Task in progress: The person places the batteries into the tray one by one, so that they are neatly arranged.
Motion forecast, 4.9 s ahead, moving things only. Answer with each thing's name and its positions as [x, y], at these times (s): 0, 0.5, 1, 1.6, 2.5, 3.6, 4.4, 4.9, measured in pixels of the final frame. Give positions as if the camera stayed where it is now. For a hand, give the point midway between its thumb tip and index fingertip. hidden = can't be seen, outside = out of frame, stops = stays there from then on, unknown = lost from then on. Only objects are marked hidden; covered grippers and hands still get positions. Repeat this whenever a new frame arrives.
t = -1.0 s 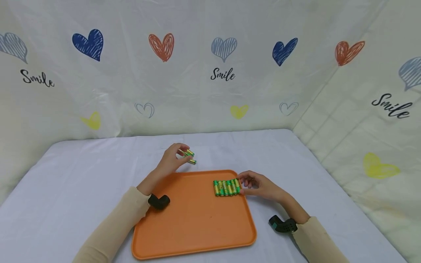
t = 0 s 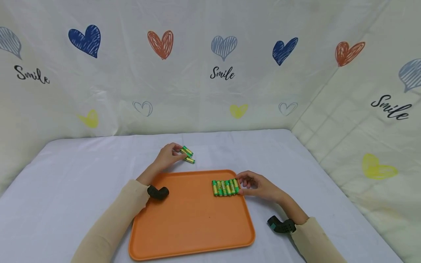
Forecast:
green and yellow battery: [185, 153] [186, 153] [186, 153] [186, 154] [188, 156] [192, 158] [202, 169] [209, 182]
left hand: [189, 152] [192, 154] [193, 154] [193, 155] [197, 160] [200, 161] [210, 171] [218, 184]

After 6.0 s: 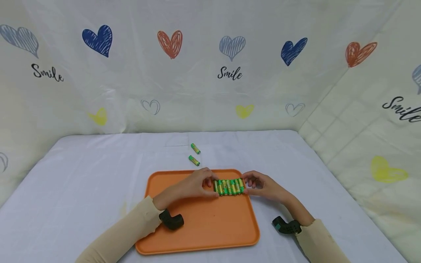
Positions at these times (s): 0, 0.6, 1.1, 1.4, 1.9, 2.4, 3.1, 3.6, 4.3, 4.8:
left hand: [224, 190] [223, 179] [216, 166] [212, 160] [208, 155] [205, 151] stops

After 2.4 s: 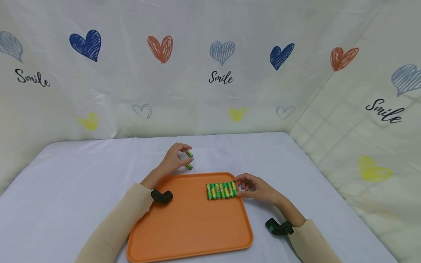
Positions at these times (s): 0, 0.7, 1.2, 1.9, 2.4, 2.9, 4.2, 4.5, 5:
green and yellow battery: [189, 153] [189, 152] [189, 153] [189, 154] [190, 154] [192, 156] [204, 178] [205, 184] [205, 187]
left hand: [197, 155] [196, 153] [197, 155] [197, 154] [198, 155] [199, 157] [211, 181] [213, 187] unknown

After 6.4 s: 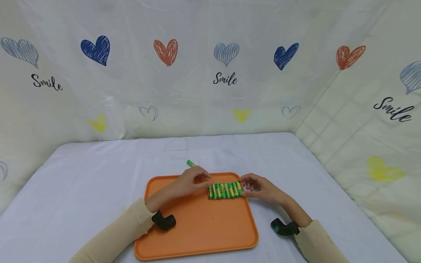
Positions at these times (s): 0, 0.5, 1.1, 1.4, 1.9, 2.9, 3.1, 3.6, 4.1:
green and yellow battery: [192, 164] [192, 164] [192, 164] [192, 164] [192, 164] [197, 163] [201, 167] [207, 180] hidden
left hand: [216, 183] [210, 170] [202, 164] [200, 165] [200, 166] [205, 165] [209, 168] [214, 182] unknown

